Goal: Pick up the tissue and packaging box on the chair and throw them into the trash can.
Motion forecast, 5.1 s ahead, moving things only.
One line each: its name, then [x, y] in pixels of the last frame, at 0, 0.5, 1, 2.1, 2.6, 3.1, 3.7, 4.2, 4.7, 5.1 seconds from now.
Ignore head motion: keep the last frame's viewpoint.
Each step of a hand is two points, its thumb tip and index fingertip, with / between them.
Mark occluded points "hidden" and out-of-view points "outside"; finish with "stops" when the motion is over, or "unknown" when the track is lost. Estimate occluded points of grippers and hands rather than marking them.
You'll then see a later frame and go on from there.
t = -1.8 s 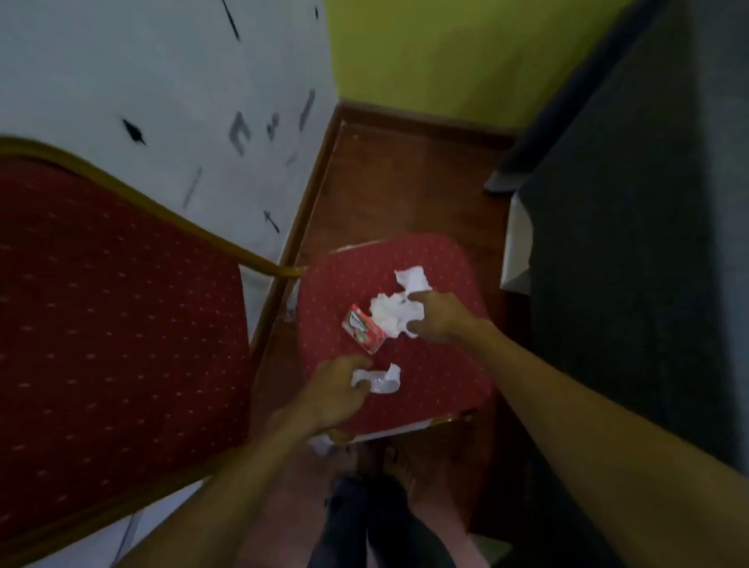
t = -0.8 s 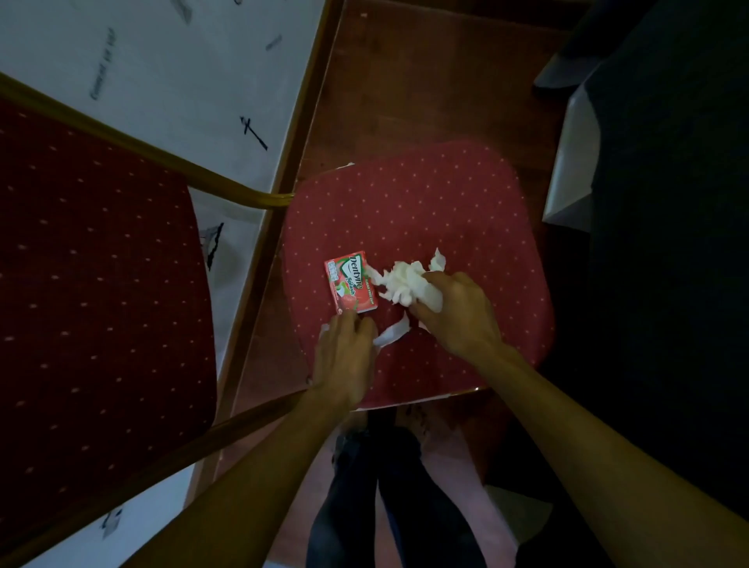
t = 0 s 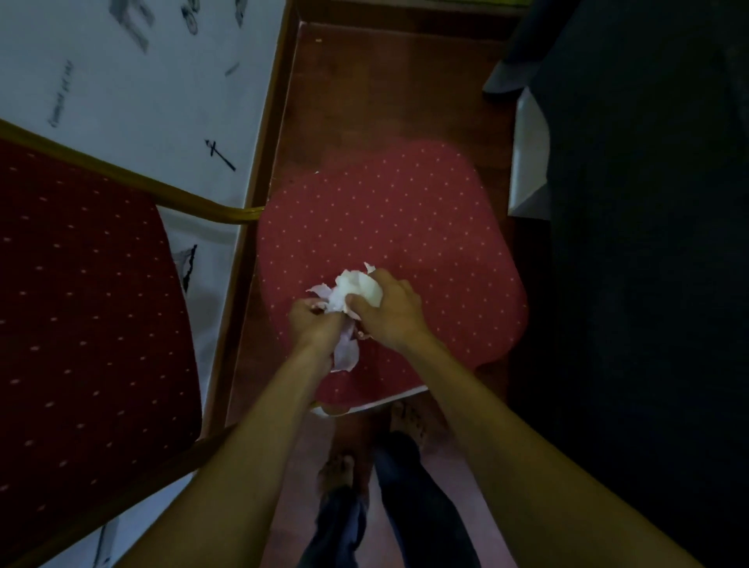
crumpled white tissues: [350, 300] [387, 341] [382, 345] hidden [456, 437] outside outside outside outside outside
small red gum box: [328, 273] [328, 273] [328, 273] hidden [433, 426] outside outside outside outside outside
left hand: [348, 317]/[337, 307] [382, 396]/[386, 384] [350, 393]/[337, 376] unknown
right hand: [346, 298]/[361, 277] [380, 371]/[390, 353] [373, 387]/[390, 356] unknown

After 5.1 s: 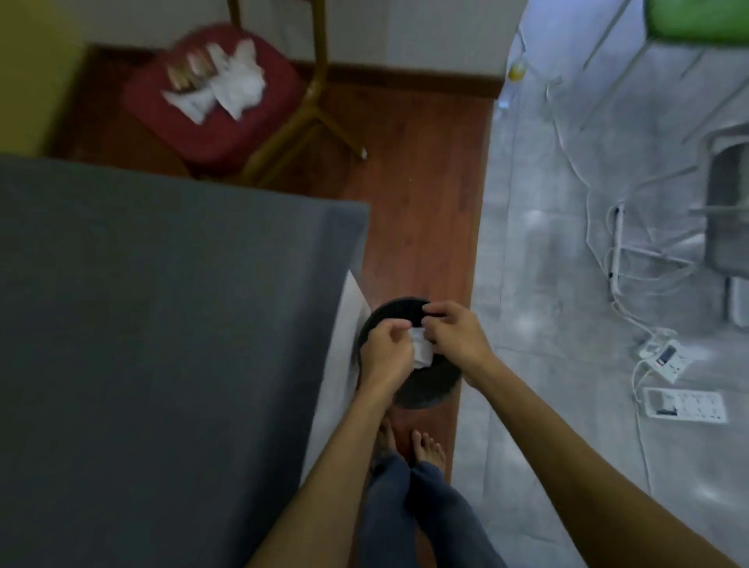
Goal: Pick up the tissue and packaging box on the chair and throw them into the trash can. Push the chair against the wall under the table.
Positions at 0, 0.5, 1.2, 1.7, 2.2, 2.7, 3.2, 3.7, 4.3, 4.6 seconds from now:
left hand: [403, 330]/[412, 322] [9, 549]/outside unknown
right hand: [425, 322]/[420, 313] [84, 498]/[82, 476] unknown

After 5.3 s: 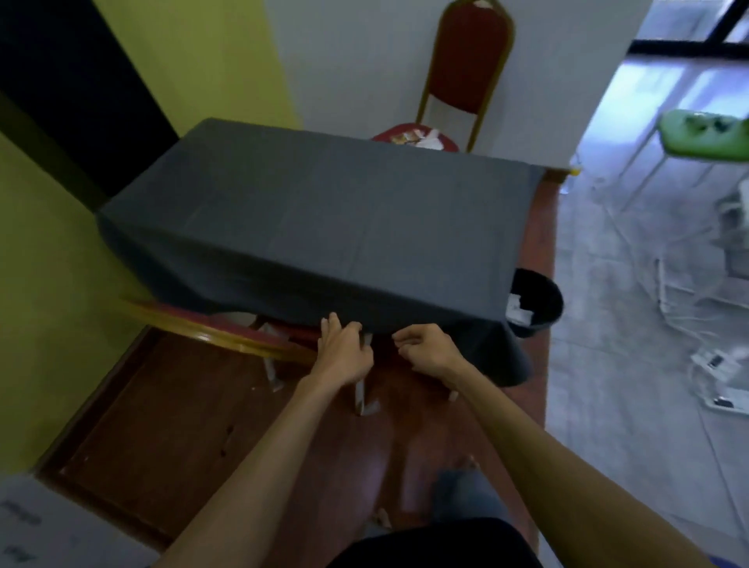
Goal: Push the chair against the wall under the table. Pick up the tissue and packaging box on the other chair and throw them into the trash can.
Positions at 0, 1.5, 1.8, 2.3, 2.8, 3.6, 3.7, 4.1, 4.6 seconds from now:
left hand: [364, 344]/[357, 320] [633, 153]/[623, 155] [612, 154]/[606, 153] [595, 137]/[585, 140] [540, 86]/[531, 90] [470, 65]/[464, 70] [466, 69]/[459, 74] [444, 107]/[439, 112] [421, 148]/[398, 148]
right hand: [405, 350]/[394, 340] [662, 159]/[647, 159] [636, 154]/[628, 156] [600, 131]/[593, 133] [539, 87]/[536, 87] [473, 65]/[471, 64] [467, 71]/[467, 69] [442, 110]/[436, 116] [435, 146]/[436, 148]

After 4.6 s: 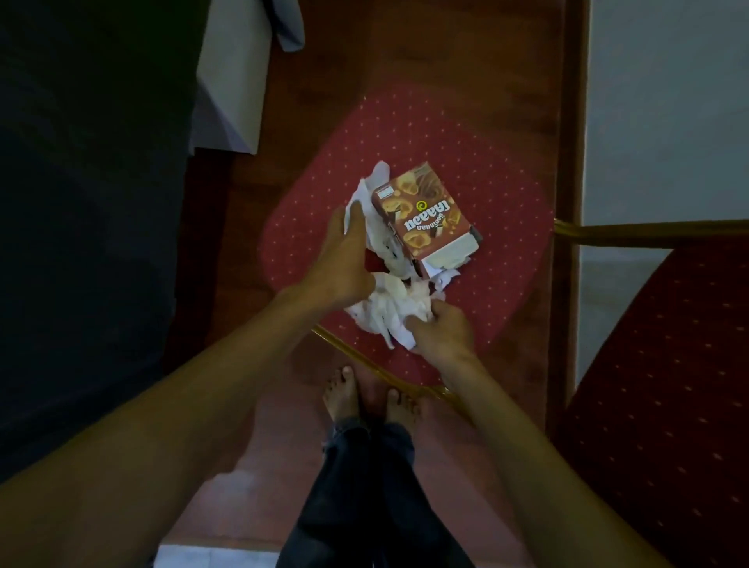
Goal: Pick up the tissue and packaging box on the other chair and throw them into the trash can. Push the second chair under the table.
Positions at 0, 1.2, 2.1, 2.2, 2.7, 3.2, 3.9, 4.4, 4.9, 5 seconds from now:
crumpled white tissues: [386, 293] [374, 256] outside outside outside outside [106, 528] stops
brown snack box: [425, 219] [415, 242] outside outside outside [67, 528] [128, 492] [128, 492] hidden hidden
left hand: [369, 279]/[354, 205] [366, 273]/[371, 252] outside unknown
right hand: [410, 319]/[413, 322] [395, 254]/[402, 264] outside unknown

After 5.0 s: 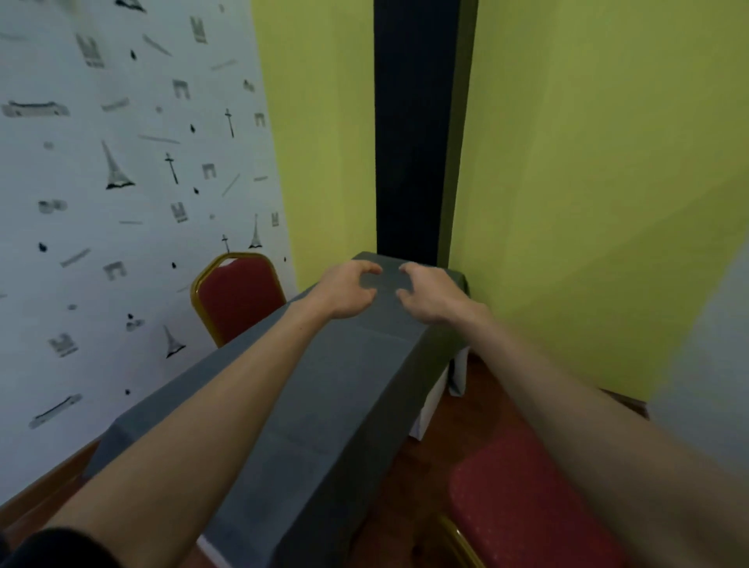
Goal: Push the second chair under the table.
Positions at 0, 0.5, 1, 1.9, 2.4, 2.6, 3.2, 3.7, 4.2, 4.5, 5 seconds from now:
red chair with gold frame: [538, 504] [538, 504] outside [678, 516] [595, 442] [578, 425] [597, 419] [603, 422] [560, 406] [516, 389] [495, 372]
left hand: [373, 290]/[378, 268] [494, 362]/[504, 346] outside outside [719, 509]/[666, 442] [684, 479]/[635, 418] [709, 484]/[653, 422] [733, 478]/[660, 423] [635, 442]/[589, 402] [553, 426]/[540, 387] [516, 394]/[505, 365]
right hand: [397, 290]/[405, 262] [535, 374]/[541, 357] outside outside [679, 424]/[679, 413] [649, 405]/[647, 405] [668, 409]/[665, 407] [676, 406]/[671, 405] [603, 385]/[610, 384] [544, 375]/[539, 383] [506, 352]/[500, 361]

